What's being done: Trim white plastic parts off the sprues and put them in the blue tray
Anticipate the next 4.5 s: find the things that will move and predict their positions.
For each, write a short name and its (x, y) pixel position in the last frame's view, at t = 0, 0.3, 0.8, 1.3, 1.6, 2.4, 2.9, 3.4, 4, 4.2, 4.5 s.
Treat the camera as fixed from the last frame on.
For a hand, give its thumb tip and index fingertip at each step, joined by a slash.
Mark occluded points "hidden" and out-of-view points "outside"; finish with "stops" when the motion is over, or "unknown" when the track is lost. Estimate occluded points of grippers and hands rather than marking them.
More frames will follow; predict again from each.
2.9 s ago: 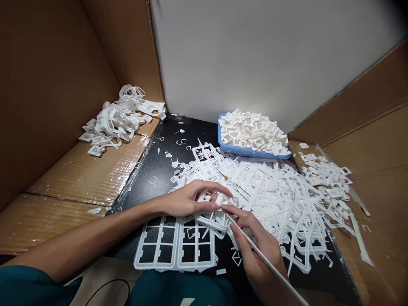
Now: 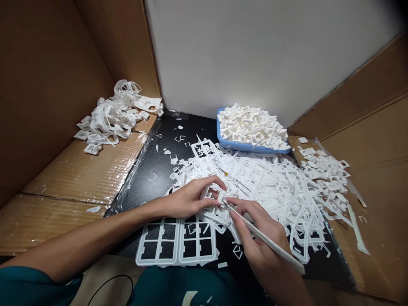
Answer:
white-handled craft knife: (263, 237) (246, 243) (229, 248) (280, 220) (286, 240) (278, 233) (270, 232) (239, 247) (248, 255) (260, 251) (275, 245)
left hand: (224, 204)/(226, 193) (225, 202)/(225, 192) (224, 202)/(222, 192) (225, 198)/(226, 189) (225, 198)/(229, 190) (225, 197)/(226, 196) (225, 198)/(227, 198) (227, 197)/(228, 198) (228, 202)/(229, 197) (225, 197)/(230, 197) (224, 195)/(227, 196)
right hand: (236, 213)/(227, 205) (229, 214)/(221, 208) (224, 218)/(214, 212) (256, 198)/(255, 200) (250, 208)/(247, 212) (240, 210)/(239, 216) (240, 211)/(235, 214) (231, 215)/(223, 216) (233, 219)/(221, 213) (238, 215)/(226, 204) (240, 213)/(238, 218)

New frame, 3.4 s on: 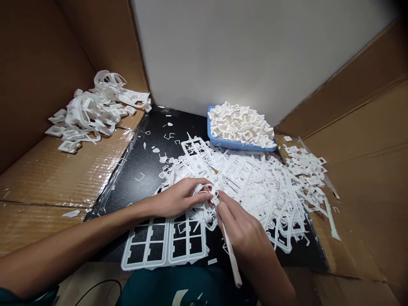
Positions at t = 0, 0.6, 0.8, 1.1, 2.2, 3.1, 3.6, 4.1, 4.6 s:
white-handled craft knife: (228, 244) (237, 251) (247, 247) (261, 240) (260, 229) (227, 243) (225, 246) (225, 241) (221, 238)
left hand: (217, 195)/(217, 196) (217, 200)/(219, 195) (215, 196)/(219, 195) (213, 194)/(216, 194) (214, 195)/(216, 196) (215, 195)/(211, 195) (213, 193)/(212, 191) (210, 197)/(212, 188) (206, 203)/(209, 190)
right hand: (221, 212)/(213, 214) (222, 216)/(211, 211) (227, 212)/(216, 203) (229, 210)/(227, 216) (227, 206)/(219, 207) (219, 210)/(212, 207) (215, 211)/(209, 208) (217, 207)/(210, 207) (219, 207)/(212, 205)

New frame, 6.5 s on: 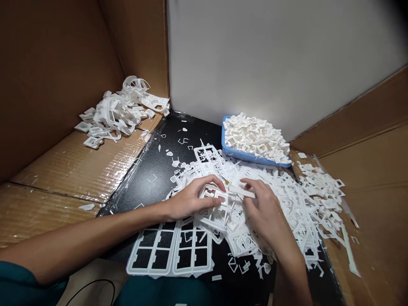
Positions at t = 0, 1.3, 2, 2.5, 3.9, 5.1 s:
white-handled craft knife: (244, 192) (307, 215) (338, 236) (373, 239) (295, 242) (287, 240)
metal tweezers with yellow band: (232, 186) (290, 195) (325, 215) (343, 219) (266, 211) (260, 214)
white plastic sprue frame: (214, 207) (217, 207) (216, 209) (215, 209) (217, 217) (218, 223)
left hand: (225, 205)/(225, 194) (225, 204)/(223, 195) (228, 203)/(224, 196) (226, 209)/(223, 197) (230, 220)/(227, 211) (228, 226)/(225, 215)
right hand: (248, 195)/(238, 183) (286, 197)/(287, 192) (305, 205)/(301, 204) (318, 207)/(318, 209) (256, 208)/(260, 216) (248, 212)/(253, 219)

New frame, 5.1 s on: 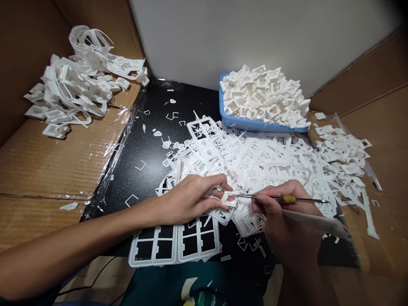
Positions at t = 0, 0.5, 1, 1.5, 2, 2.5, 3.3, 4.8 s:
white-handled craft knife: (309, 221) (324, 223) (344, 229) (343, 232) (358, 235) (359, 204) outside (304, 44)
metal tweezers with yellow band: (277, 198) (280, 207) (289, 206) (284, 208) (321, 222) (324, 197) hidden (317, 31)
white plastic sprue frame: (221, 207) (223, 208) (220, 204) (219, 203) (220, 195) (218, 193) (213, 192) (207, 199)
left hand: (233, 209)/(229, 196) (237, 214)/(233, 199) (239, 211)/(236, 193) (236, 211)/(234, 193) (234, 199)/(233, 176) (236, 200)/(231, 185) (223, 170)/(214, 188) (229, 183)/(217, 188)
right hand: (257, 192)/(263, 198) (263, 197)/(269, 213) (273, 194)/(277, 207) (271, 196)/(275, 211) (295, 190)/(289, 204) (293, 163)/(284, 181) (383, 224)/(317, 237) (290, 47)/(289, 63)

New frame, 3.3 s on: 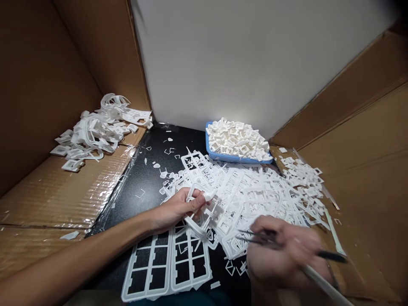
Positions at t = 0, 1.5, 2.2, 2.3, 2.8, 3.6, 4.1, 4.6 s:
white-handled craft knife: (322, 282) (255, 113) (279, 208) (288, 207) (260, 195) (254, 192) (269, 223) (260, 227)
metal tweezers with yellow band: (287, 245) (255, 115) (250, 218) (256, 218) (241, 212) (242, 216) stops
white plastic sprue frame: (203, 214) (200, 221) (190, 188) (188, 186) (164, 161) (152, 174) stops
small square white plastic part: hidden hidden hidden hidden (147, 137) (155, 145) (212, 210) (212, 212)
left hand: (209, 195)/(204, 211) (214, 205)/(207, 211) (188, 169)/(196, 157) (186, 169)/(193, 153) (160, 143)/(159, 124) (171, 152)/(165, 133) (220, 227)/(219, 207) (221, 233)/(220, 209)
right hand: (295, 224)/(271, 240) (248, 115)/(250, 121) (250, 186)/(236, 194) (258, 186)/(238, 194) (239, 187)/(238, 207) (249, 190)/(248, 205) (251, 209)/(236, 221) (230, 220)/(228, 225)

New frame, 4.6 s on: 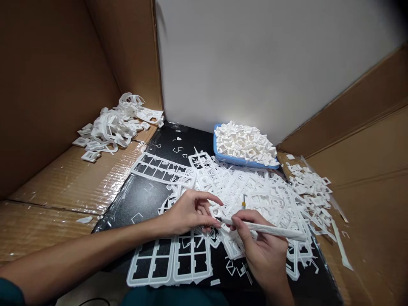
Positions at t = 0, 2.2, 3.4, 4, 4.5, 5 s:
white-handled craft knife: (263, 229) (245, 249) (291, 302) outside (238, 297) outside
metal tweezers with yellow band: (244, 207) hidden (240, 190) (177, 184) (100, 177) hidden
small square white plastic part: (216, 211) (209, 197) hidden hidden hidden hidden
left hand: (224, 231)/(224, 209) (220, 206)/(217, 194) (231, 200)/(229, 197) (167, 183)/(157, 190) (103, 181)/(95, 186) (149, 164)/(150, 159)
right hand: (234, 219)/(231, 224) (250, 216)/(251, 215) (285, 191)/(273, 184) (281, 197)/(266, 190) (321, 210)/(310, 206) (216, 191)/(204, 173)

